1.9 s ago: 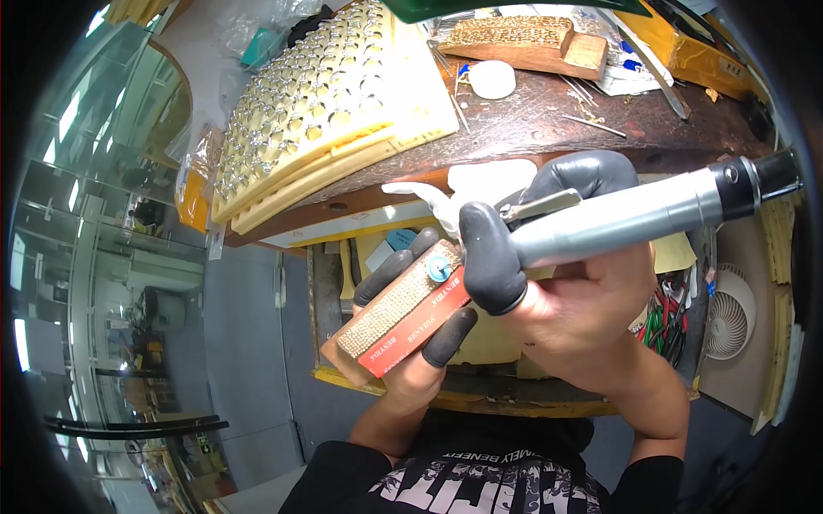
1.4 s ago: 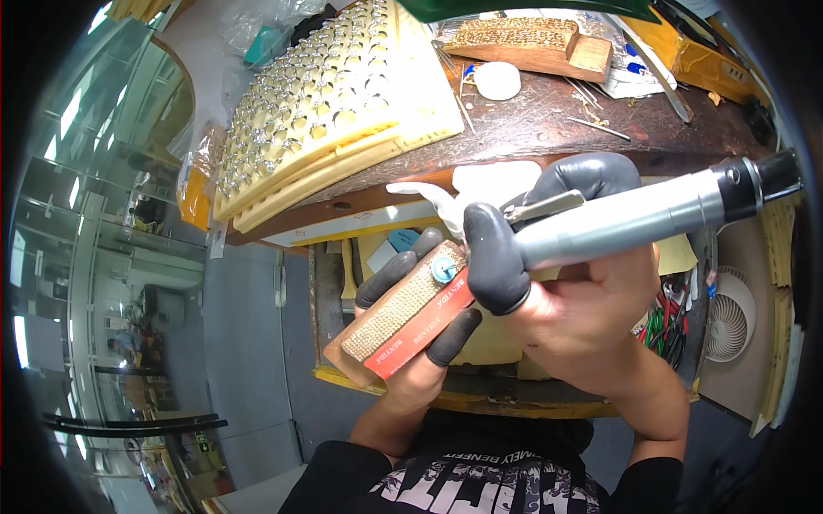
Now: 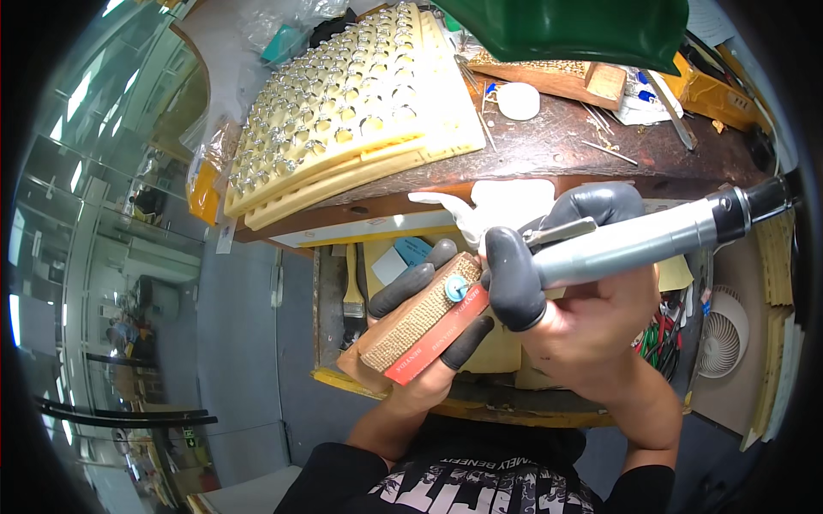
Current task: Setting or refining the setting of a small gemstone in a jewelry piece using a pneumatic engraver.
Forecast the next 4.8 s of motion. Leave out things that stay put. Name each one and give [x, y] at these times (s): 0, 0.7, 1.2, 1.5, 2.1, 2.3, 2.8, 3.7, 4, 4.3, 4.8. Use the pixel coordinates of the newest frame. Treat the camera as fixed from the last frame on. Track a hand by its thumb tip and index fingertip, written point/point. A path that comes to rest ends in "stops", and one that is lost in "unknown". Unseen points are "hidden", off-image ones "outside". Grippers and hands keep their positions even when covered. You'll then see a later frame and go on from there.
silver rotary handpiece with blue wheel: [637, 240] [644, 233] [641, 235] [650, 230] [643, 233] [635, 239] [642, 231] [634, 233] [631, 237] [631, 237] [697, 209]
wooden block with gold chain and red card: [418, 320] [420, 320] [419, 320] [419, 321] [420, 321] [418, 321] [419, 321] [419, 320] [418, 320] [416, 320] [422, 337]
right hand: [493, 261]/[523, 250] [493, 252]/[532, 234] [494, 257]/[525, 248] [497, 256]/[533, 230] [495, 255]/[529, 238] [485, 262]/[525, 241] [494, 250]/[540, 227] [490, 258]/[538, 213] [484, 264]/[535, 216] [487, 265]/[536, 222] [600, 191]/[645, 150]

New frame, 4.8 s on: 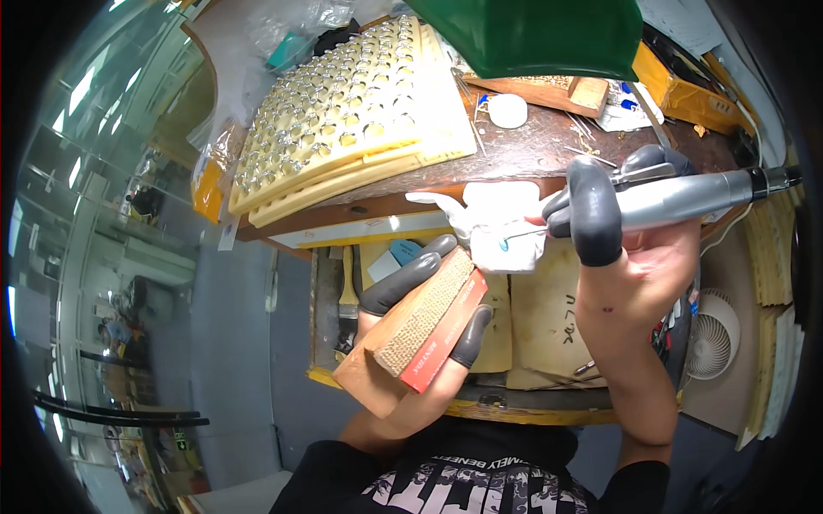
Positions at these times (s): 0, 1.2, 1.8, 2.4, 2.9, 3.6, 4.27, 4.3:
silver rotary handpiece with blue wheel: [669, 202] [630, 214] [625, 221] stops
wooden block with gold chain and red card: [415, 328] [410, 311] [408, 310] [407, 311] [407, 311] [407, 310] hidden hidden
left hand: [466, 341]/[431, 264] [468, 331]/[407, 259] stops
right hand: [577, 189]/[619, 152] [491, 245]/[543, 190] [483, 254]/[533, 195] [479, 257]/[527, 197] [477, 258]/[525, 199] [479, 260]/[527, 199] [479, 250]/[530, 202] [478, 250]/[529, 202]

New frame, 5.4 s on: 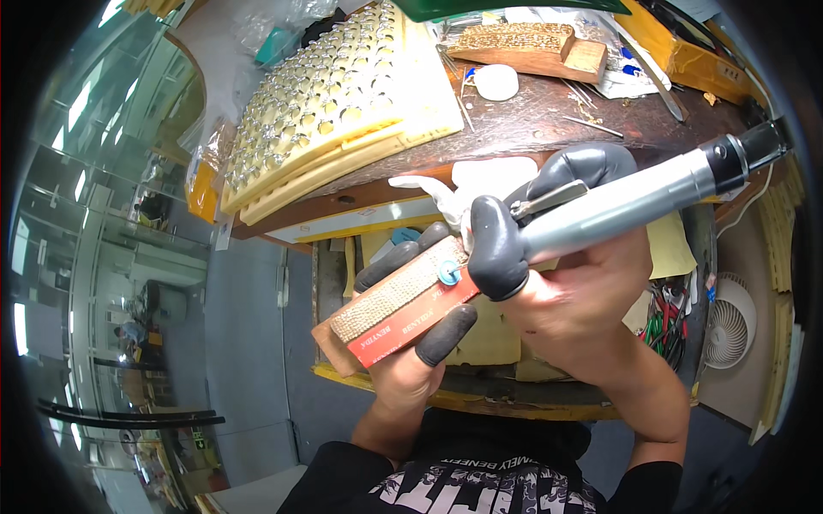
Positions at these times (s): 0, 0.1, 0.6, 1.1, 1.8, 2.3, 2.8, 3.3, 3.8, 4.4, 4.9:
right hand: [470, 241]/[514, 192] [471, 243]/[512, 195] [474, 239]/[514, 203] [474, 236]/[529, 193] [472, 237]/[526, 190] [471, 238]/[530, 184] [472, 234]/[517, 202] [464, 239]/[516, 194] stops

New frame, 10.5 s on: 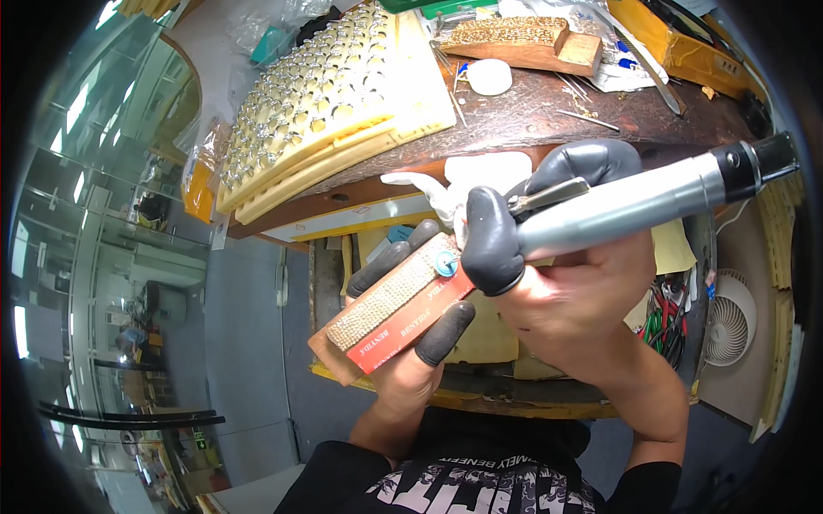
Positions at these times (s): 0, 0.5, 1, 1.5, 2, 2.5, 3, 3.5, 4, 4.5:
right hand: [466, 223]/[512, 190] [463, 228]/[515, 193] [468, 225]/[513, 196] [462, 228]/[500, 224] [459, 224]/[494, 223] [457, 221]/[492, 224] [458, 226]/[488, 224] [463, 221]/[509, 192] [458, 230]/[504, 200] [460, 223]/[493, 217]

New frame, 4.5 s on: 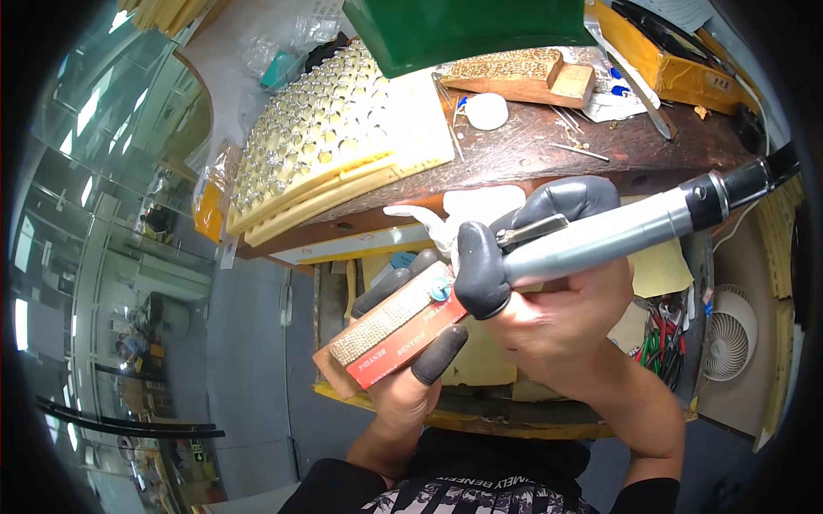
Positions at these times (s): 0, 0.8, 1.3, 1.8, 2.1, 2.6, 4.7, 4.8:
silver rotary handpiece with blue wheel: [613, 231] [611, 233] [612, 232] [614, 231] [612, 231] [614, 229] [603, 218] [601, 217]
right hand: [456, 254]/[486, 249] [457, 258]/[489, 245] [458, 259]/[490, 246] [457, 258]/[491, 246] [459, 257]/[489, 248] [462, 255]/[491, 250] [456, 253]/[503, 229] [450, 253]/[503, 220]

